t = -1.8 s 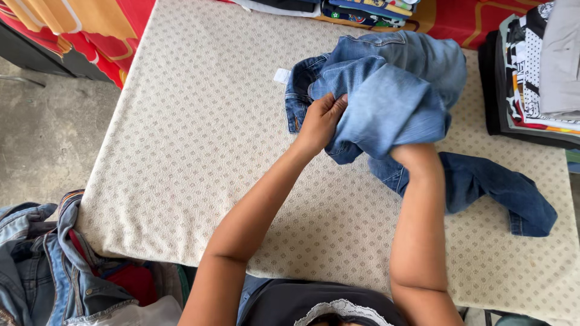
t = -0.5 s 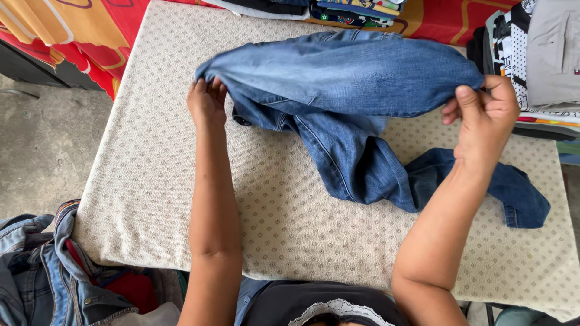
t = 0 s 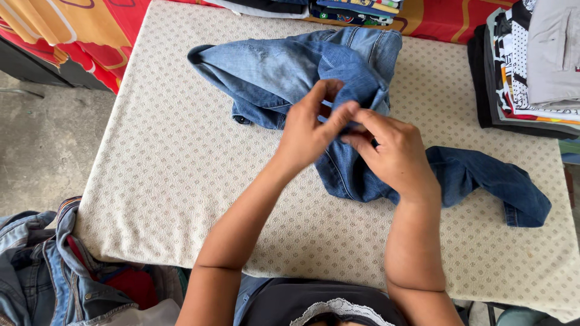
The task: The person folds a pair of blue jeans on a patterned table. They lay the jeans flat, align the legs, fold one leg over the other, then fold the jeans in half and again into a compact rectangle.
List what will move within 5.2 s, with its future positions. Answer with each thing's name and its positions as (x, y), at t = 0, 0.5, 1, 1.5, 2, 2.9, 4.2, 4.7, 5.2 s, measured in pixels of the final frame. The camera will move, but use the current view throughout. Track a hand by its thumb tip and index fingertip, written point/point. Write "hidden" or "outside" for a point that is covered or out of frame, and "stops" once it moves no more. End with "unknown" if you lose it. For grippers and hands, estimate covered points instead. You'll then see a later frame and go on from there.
blue jeans: (355, 95) (351, 118) (350, 117) (350, 117) (357, 123) (361, 122) (350, 105) (347, 118) (348, 115)
left hand: (353, 105)/(342, 87) (306, 81)/(301, 84) (330, 95)/(318, 102) (405, 179)/(392, 170) (325, 100)/(337, 71) (342, 117)/(324, 121) (357, 129)/(339, 137) (306, 93)/(305, 79) (261, 65)/(257, 54)
right hand: (349, 133)/(359, 117) (393, 116)/(409, 91) (384, 115)/(390, 112) (359, 128)/(359, 121) (380, 109)/(374, 107) (431, 118)/(420, 109) (368, 139)/(363, 129) (394, 114)/(395, 110) (465, 83)/(464, 91)

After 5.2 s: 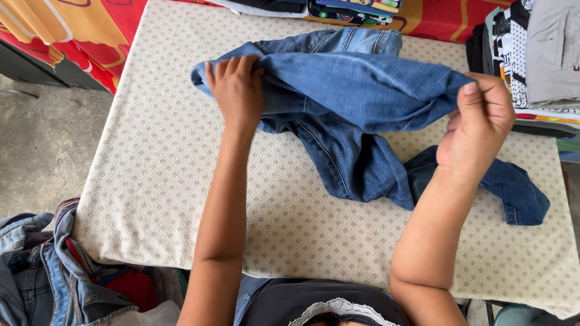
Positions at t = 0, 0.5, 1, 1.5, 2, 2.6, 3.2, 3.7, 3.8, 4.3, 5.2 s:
blue jeans: (349, 113) (354, 97) (357, 99) (361, 109) (355, 117) (352, 118) (348, 119) (341, 115) (345, 114) stops
left hand: (261, 64)/(256, 52) (379, 126)/(371, 115) (387, 138)/(380, 126) (392, 171)/(376, 147) (331, 103)/(326, 88) (343, 114)/(342, 96) (305, 93)/(308, 68) (245, 69)/(244, 66) (246, 73)/(241, 65) (337, 97)/(324, 93) (312, 79)/(327, 86)
right hand: (467, 81)/(466, 88) (422, 89)/(426, 102) (416, 92)/(423, 105) (446, 77)/(443, 92) (386, 111)/(399, 72) (362, 116)/(362, 106) (411, 107)/(406, 95) (465, 83)/(472, 85) (446, 83)/(451, 89) (314, 160)/(311, 154) (398, 85)/(400, 84)

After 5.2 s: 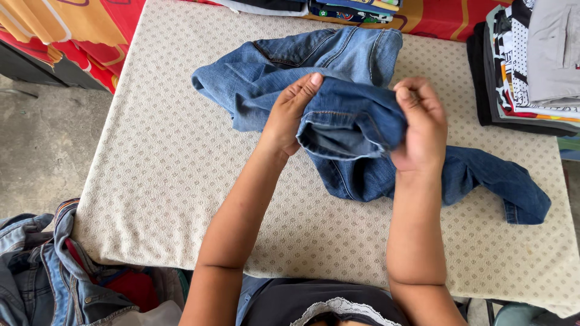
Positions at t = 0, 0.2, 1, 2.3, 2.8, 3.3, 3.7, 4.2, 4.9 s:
blue jeans: (349, 113) (349, 113) (352, 123) (322, 158) (235, 200) (268, 115) (271, 112) (267, 112) (261, 112)
left hand: (314, 79)/(330, 86) (316, 77)/(329, 85) (274, 97)/(283, 80) (169, 79)/(170, 61) (63, 64)/(51, 43) (188, 24)/(177, 5) (175, 56)/(157, 33) (153, 117)/(144, 122) (80, 100)/(84, 101)
right hand: (402, 86)/(403, 85) (403, 101)/(404, 110) (518, 168)/(564, 131) (412, 208)/(415, 177) (426, 223)/(407, 202) (490, 99)/(500, 82) (493, 70)/(513, 45) (445, 177)/(451, 139) (492, 182)/(495, 180)

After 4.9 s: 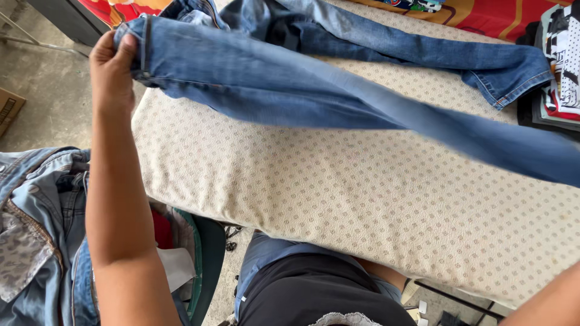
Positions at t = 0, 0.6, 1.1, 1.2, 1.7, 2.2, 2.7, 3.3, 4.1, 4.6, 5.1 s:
blue jeans: (299, 77) (298, 106) (303, 106) (301, 107) (301, 108) (294, 107) (284, 117) (282, 107) (303, 103) (308, 95) (298, 88)
left hand: (138, 41)/(141, 43) (176, 88)/(195, 102) (206, 101)/(222, 108) (214, 112)/(227, 113) (219, 144)/(207, 128) (180, 108)/(179, 108) (130, 142)/(113, 125) (155, 18)/(160, 64) unknown
right hand: (517, 180)/(520, 180) (385, 177)/(390, 157) (439, 150)/(437, 151) (445, 150)/(443, 151) (449, 151)/(446, 149) (443, 150)/(440, 148) (409, 143)/(406, 129) (368, 44)/(374, 18) (486, 43)/(488, 43) (409, 46)/(410, 31) (336, 112)/(331, 97)

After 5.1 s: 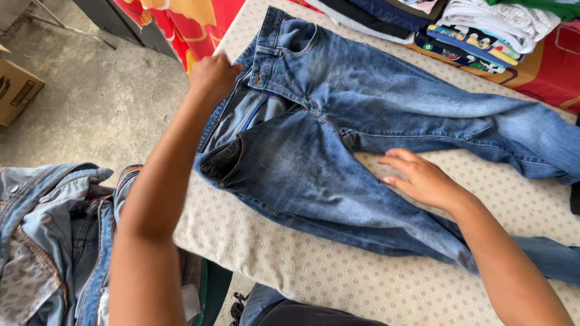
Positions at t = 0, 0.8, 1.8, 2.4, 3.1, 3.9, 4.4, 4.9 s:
blue jeans: (340, 136) (344, 149) (351, 150) (352, 148) (352, 148) (358, 151) (354, 165) (377, 174)
left hand: (245, 67)/(226, 70) (250, 156)/(241, 164) (230, 98)/(224, 99) (237, 100)/(232, 74) (283, 37)/(269, 19) (229, 126)/(200, 115) (242, 124)/(250, 110) (372, 193)/(367, 160)
right hand: (385, 181)/(380, 161) (383, 233)/(385, 211) (405, 222)/(409, 208) (404, 221)/(406, 209) (405, 220)/(404, 208) (407, 222)/(404, 213) (531, 272)/(537, 268) outside

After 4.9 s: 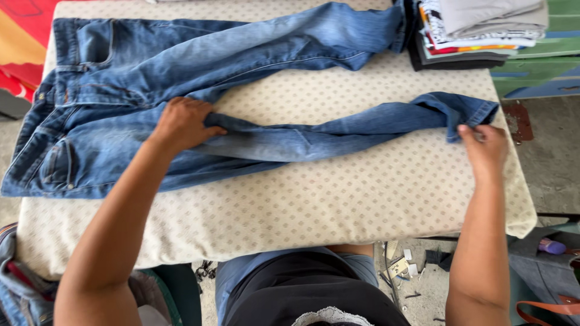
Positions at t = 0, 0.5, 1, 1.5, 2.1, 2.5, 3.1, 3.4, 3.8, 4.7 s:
blue jeans: (231, 118) (240, 123) (251, 100) (260, 103) (258, 104) (252, 108) (253, 100) (254, 106) stops
left hand: (228, 134)/(213, 110) (178, 124)/(178, 98) (187, 85)/(173, 71) (175, 86)/(168, 71) (210, 86)/(205, 84) (229, 91)/(231, 82) (278, 154)/(272, 151) (269, 178)/(269, 172) (272, 191)/(286, 176) (226, 89)/(203, 78)
right hand: (459, 128)/(471, 130) (539, 113)/(548, 108) (526, 113)/(548, 93) (560, 142)/outside (530, 104)/(532, 94) (525, 103)/(533, 92) (523, 110)/(526, 113) (544, 110)/(536, 120) (543, 119)/(549, 123) (519, 95)/(531, 101)

